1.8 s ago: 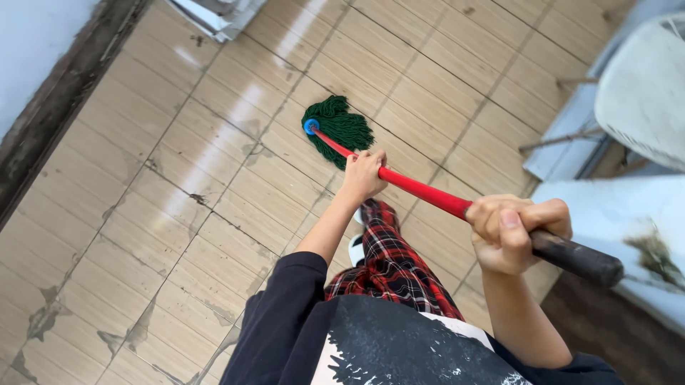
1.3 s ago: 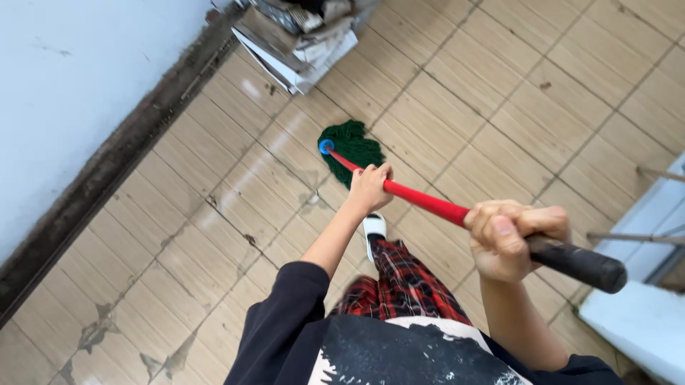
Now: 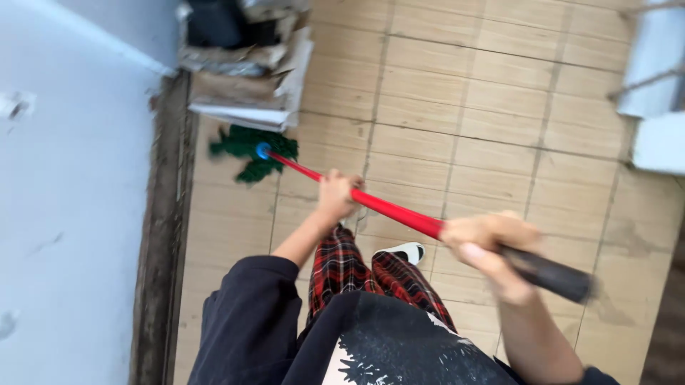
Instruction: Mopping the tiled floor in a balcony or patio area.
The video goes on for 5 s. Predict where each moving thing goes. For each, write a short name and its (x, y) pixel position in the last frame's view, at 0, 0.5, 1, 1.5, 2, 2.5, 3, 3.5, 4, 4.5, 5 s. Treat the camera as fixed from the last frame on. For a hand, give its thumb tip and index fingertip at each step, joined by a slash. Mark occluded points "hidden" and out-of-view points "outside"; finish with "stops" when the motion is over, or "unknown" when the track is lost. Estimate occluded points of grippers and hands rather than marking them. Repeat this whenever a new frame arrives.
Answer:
red-handled mop with green yarn head: (360, 197) (586, 293) (559, 287) outside outside outside outside outside outside outside outside
left hand: (360, 196)/(362, 187) (539, 279)/(546, 277) (498, 265)/(499, 258) (620, 309)/(620, 307) outside outside outside outside outside outside (652, 293)/(651, 289)
right hand: (471, 251)/(479, 257) outside outside outside outside outside outside outside outside outside outside

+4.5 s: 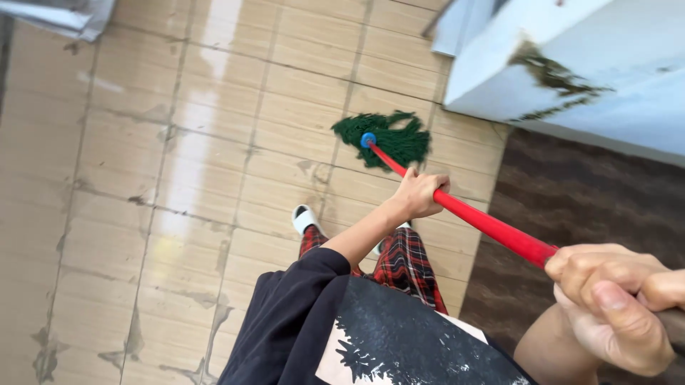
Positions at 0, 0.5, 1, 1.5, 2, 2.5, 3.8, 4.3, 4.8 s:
red-handled mop with green yarn head: (443, 198) (229, 162) (81, 82) outside outside outside (109, 180) (238, 205) (329, 253)
left hand: (442, 201)/(441, 196) (278, 156)/(276, 151) (166, 100)/(163, 94) (37, 47)/(38, 49) outside (30, 128)/(40, 117) (188, 201)/(193, 206) (277, 217)/(283, 218) (335, 244)/(337, 244)
right hand: (605, 307)/(617, 321) (210, 192)/(221, 184) outside outside outside outside outside (102, 300)/(83, 321) outside

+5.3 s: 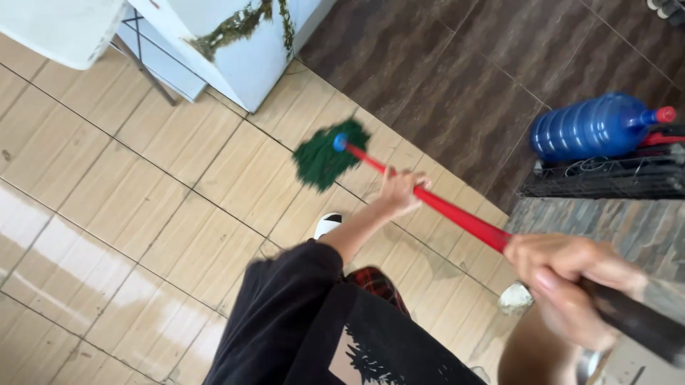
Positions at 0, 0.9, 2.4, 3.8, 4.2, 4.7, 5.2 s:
red-handled mop with green yarn head: (424, 195) (349, 220) outside outside outside outside outside
left hand: (420, 196)/(424, 192) (348, 215)/(340, 207) outside outside outside outside outside
right hand: (540, 273)/(549, 280) (453, 166)/(468, 157) outside outside outside outside outside

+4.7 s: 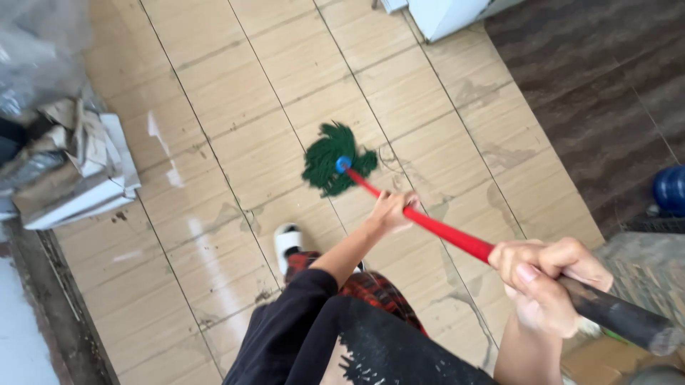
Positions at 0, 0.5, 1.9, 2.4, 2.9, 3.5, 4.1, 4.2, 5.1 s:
red-handled mop with green yarn head: (413, 215) (389, 190) (667, 114) outside (671, 106) (576, 144) (412, 210) (376, 226) (156, 291)
left hand: (415, 211)/(415, 208) (379, 200)/(380, 197) (594, 155)/(595, 150) outside (607, 133)/(607, 127) (527, 152)/(525, 144) (394, 205)/(389, 198) (362, 218)/(356, 214) (188, 272)/(176, 269)
right hand: (528, 266)/(550, 281) (512, 182)/(527, 191) outside outside outside outside (534, 153)/(544, 137) (468, 180)/(479, 168) (147, 271)/(150, 266)

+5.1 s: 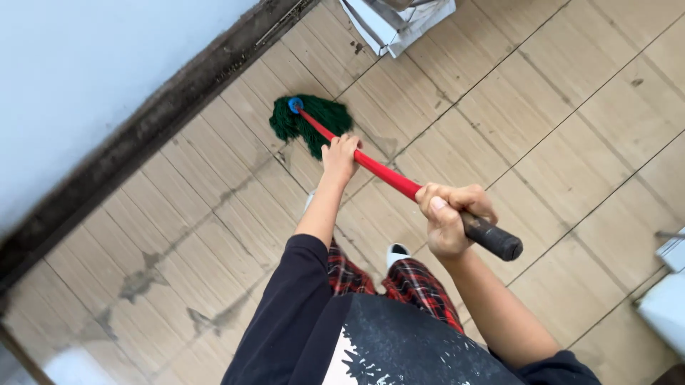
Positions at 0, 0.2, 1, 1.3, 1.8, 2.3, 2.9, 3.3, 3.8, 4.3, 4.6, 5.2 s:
red-handled mop with green yarn head: (363, 159) (300, 122) (370, 315) (395, 378) (392, 340) outside outside outside outside outside outside outside
left hand: (357, 155)/(359, 145) (309, 126)/(310, 118) (371, 312)/(380, 310) (395, 361)/(398, 360) (375, 312)/(377, 310) outside outside outside outside outside outside (460, 383)/(466, 378)
right hand: (442, 198)/(454, 205) (329, 155)/(327, 158) outside outside outside outside outside outside outside outside outside outside

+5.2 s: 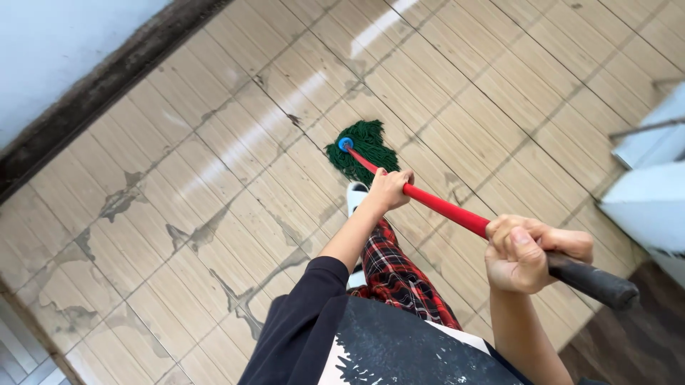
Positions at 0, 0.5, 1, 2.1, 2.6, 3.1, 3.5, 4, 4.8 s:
red-handled mop with green yarn head: (413, 192) (330, 67) outside (322, 132) (321, 182) (397, 257) (474, 379) outside outside
left hand: (405, 192)/(409, 184) (337, 95)/(337, 87) (272, 37)/(270, 27) (336, 186)/(341, 187) (326, 206)/(332, 206) (382, 260)/(379, 261) (435, 357)/(433, 359) outside outside
right hand: (523, 229)/(551, 236) (387, 36)/(402, 37) outside (259, 93)/(249, 95) (270, 232)/(267, 252) (407, 379)/outside outside outside outside

